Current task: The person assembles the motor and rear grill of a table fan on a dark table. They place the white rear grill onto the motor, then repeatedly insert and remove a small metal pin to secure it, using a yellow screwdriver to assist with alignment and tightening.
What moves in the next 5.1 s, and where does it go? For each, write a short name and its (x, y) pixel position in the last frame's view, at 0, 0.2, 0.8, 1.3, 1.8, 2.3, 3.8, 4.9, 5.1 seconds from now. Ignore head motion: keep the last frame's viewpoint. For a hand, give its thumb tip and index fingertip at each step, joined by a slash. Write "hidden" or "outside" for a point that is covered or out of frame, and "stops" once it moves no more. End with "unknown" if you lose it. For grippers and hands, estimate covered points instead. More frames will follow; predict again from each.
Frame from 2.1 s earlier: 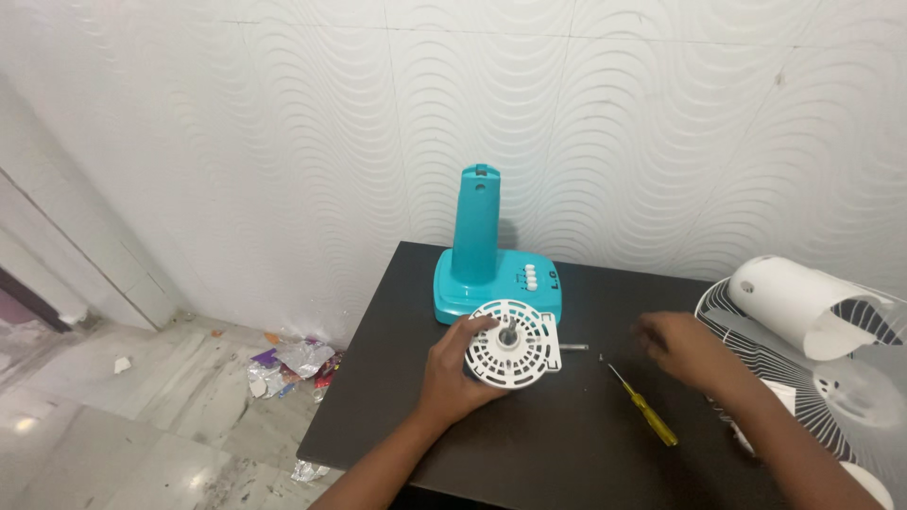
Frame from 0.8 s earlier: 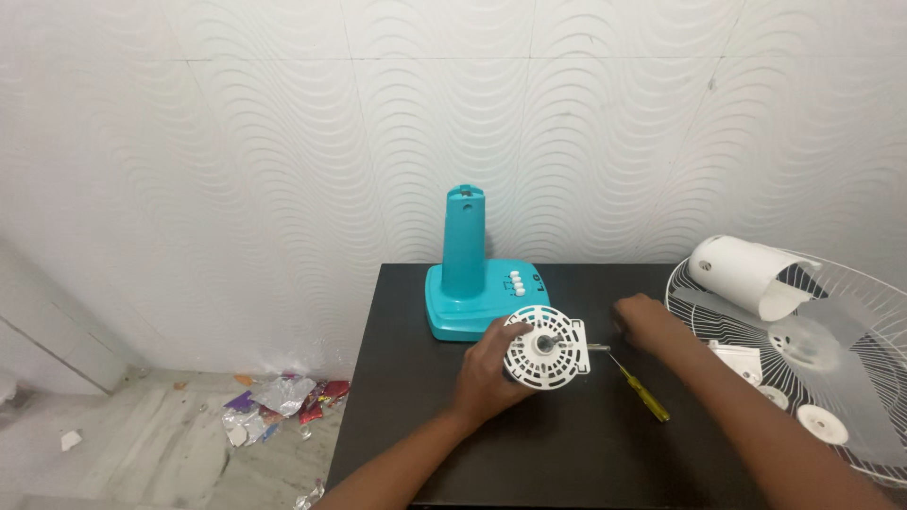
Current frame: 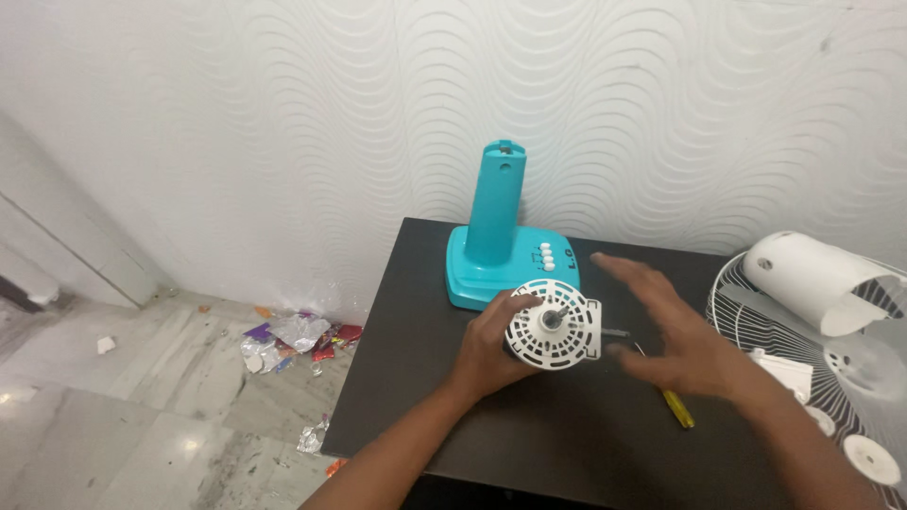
white round vented motor cover: (550, 324) (545, 332) (550, 329) (547, 327) (538, 325) (528, 320) (536, 343) stops
metal fan motor with shaft: (548, 329) (541, 335) (543, 334) (541, 331) (535, 330) (528, 334) (536, 345) stops
left hand: (554, 358)/(537, 300) (555, 362)/(510, 275) (554, 365)/(515, 279) (554, 362)/(513, 275) (549, 354)/(502, 269) (542, 351)/(500, 269) (550, 389)/(536, 305) (550, 382)/(535, 304) (549, 382)/(535, 304)
right hand: (618, 359)/(604, 262) (538, 388)/(545, 278) (552, 386)/(539, 288) (552, 393)/(535, 287) (562, 389)/(569, 282) (559, 368)/(549, 309) (536, 405)/(516, 307) (531, 401)/(524, 304) (530, 399)/(522, 307)

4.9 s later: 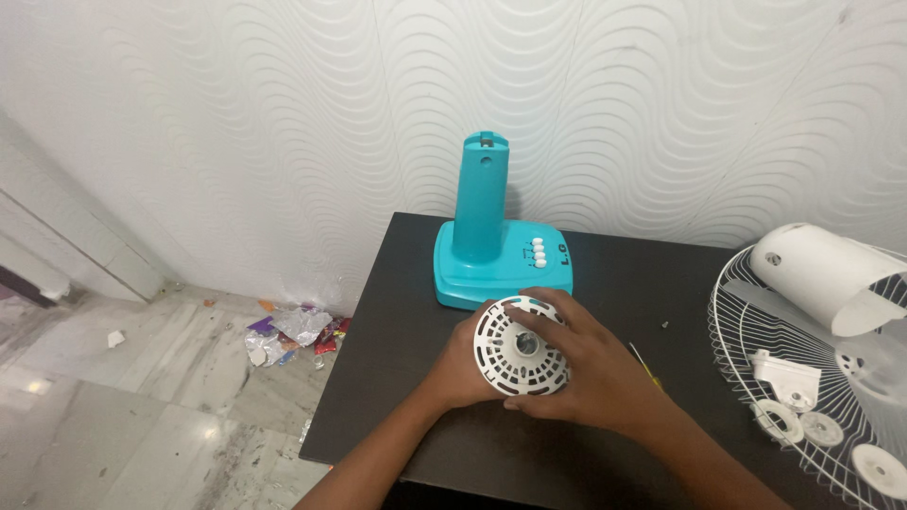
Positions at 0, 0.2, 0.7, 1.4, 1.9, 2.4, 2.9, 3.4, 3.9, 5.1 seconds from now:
white round vented motor cover: (522, 347) (520, 347) (521, 345) (517, 340) (518, 338) (523, 336) (532, 347) (521, 335) (518, 327) (516, 387)
metal fan motor with shaft: (522, 350) (520, 350) (521, 347) (517, 343) (518, 341) (523, 339) (532, 349) (519, 339) (514, 340) (516, 391)
small metal screw: (665, 324) (665, 324) (665, 324) (665, 324) (665, 324) (665, 324) (638, 324) (613, 323) (611, 319) hidden
left hand: (536, 390)/(523, 307) (535, 389)/(523, 307) (536, 389)/(498, 278) (532, 379)/(503, 304) (529, 374)/(509, 317) (533, 377)/(512, 321) (535, 383)/(519, 329) (533, 376)/(508, 316) (529, 371)/(502, 298) (536, 430)/(489, 309)
right hand: (512, 412)/(507, 309) (511, 409)/(505, 312) (511, 412)/(502, 309) (513, 408)/(497, 303) (515, 407)/(503, 302) (671, 308)/(663, 278) (680, 321)/(662, 314) (620, 329)/(610, 303) (621, 318)/(602, 312) (516, 464)/(527, 335)

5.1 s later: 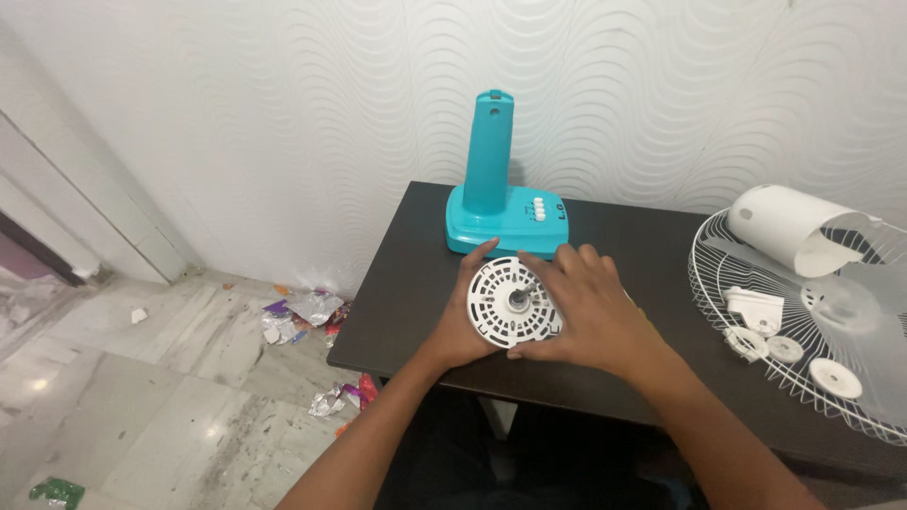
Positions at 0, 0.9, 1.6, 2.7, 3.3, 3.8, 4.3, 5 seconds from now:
left hand: (532, 341)/(493, 238) (527, 343)/(499, 270) (519, 346)/(500, 274) (523, 359)/(507, 294) stops
right hand: (513, 363)/(525, 255) (516, 364)/(518, 257) (513, 347)/(521, 264) (510, 376)/(513, 261) (519, 378)/(513, 268) (513, 378)/(513, 267) (513, 372)/(511, 265) (626, 291)/(614, 290)

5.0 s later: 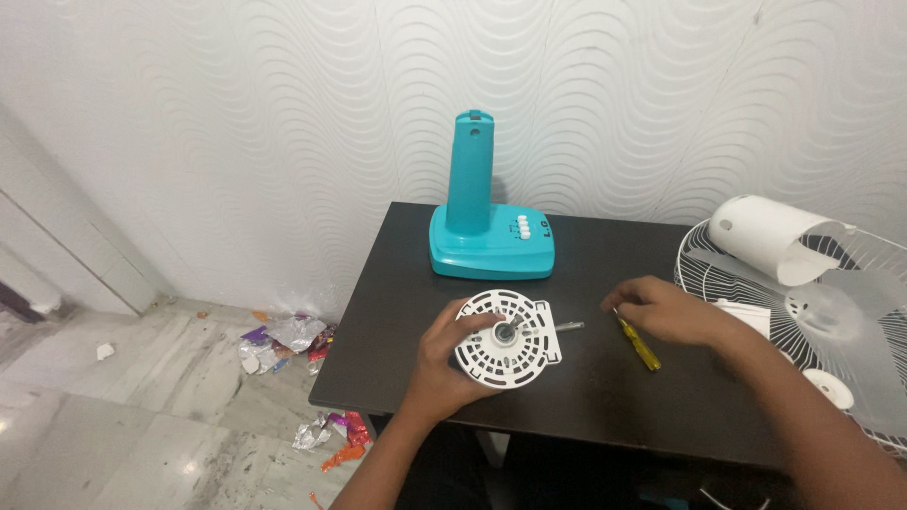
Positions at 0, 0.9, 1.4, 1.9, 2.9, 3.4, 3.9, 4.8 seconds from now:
white round vented motor cover: (505, 339) (538, 297) (569, 306) (663, 320) (635, 316) stops
metal fan motor with shaft: (505, 341) (518, 313) (529, 309) (544, 324) (513, 314) (518, 316) (580, 286) (565, 287)
left hand: (519, 379)/(504, 316) (527, 342)/(521, 282) (542, 349)/(561, 258) (544, 363)/(555, 267) (523, 342)/(526, 264) (433, 259)/(427, 242) (501, 268)/(493, 250) (524, 306)/(519, 266)
right hand: (616, 309)/(603, 308) (629, 298)/(628, 291) (567, 379)/(582, 275) (627, 336)/(630, 281) (524, 353)/(541, 279) (533, 314)/(530, 295) (620, 276)/(570, 279) (595, 281)/(562, 278)

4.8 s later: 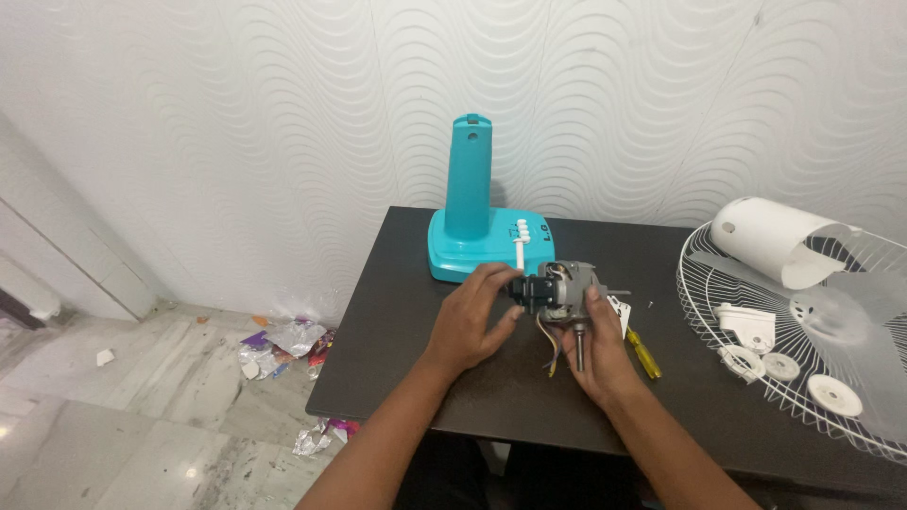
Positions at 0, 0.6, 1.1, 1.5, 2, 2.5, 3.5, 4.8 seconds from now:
white round vented motor cover: (618, 313) (618, 313) (618, 313) (618, 313) (618, 313) (648, 351) (576, 397) (506, 348)
metal fan motor with shaft: (564, 290) (559, 297) (569, 290) (534, 301) (519, 325) (488, 320) (479, 326) (490, 322)
left hand: (522, 310)/(517, 269) (539, 346)/(511, 270) (520, 320)/(507, 272) (520, 333)/(492, 264) (522, 365)/(521, 279) (508, 354)/(489, 289) stops
right hand: (594, 284)/(561, 280) (604, 285)/(558, 285) (612, 277)/(558, 283) (546, 317)/(563, 275) (499, 362)/(527, 286) (597, 325)/(614, 283) (541, 329)/(532, 292) (494, 340)/(489, 304)

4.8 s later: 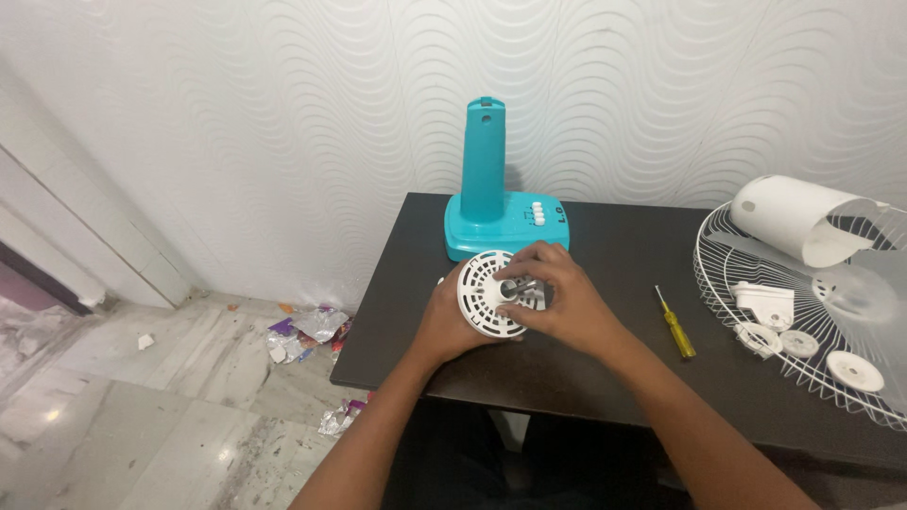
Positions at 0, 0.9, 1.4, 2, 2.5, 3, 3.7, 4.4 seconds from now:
right hand: (502, 314)/(498, 279) (498, 311)/(504, 279) (499, 312)/(506, 279) (496, 319)/(505, 277) (706, 301)/(736, 280) (739, 328)/(744, 309) (714, 326)/(724, 306) (700, 323)/(708, 303)

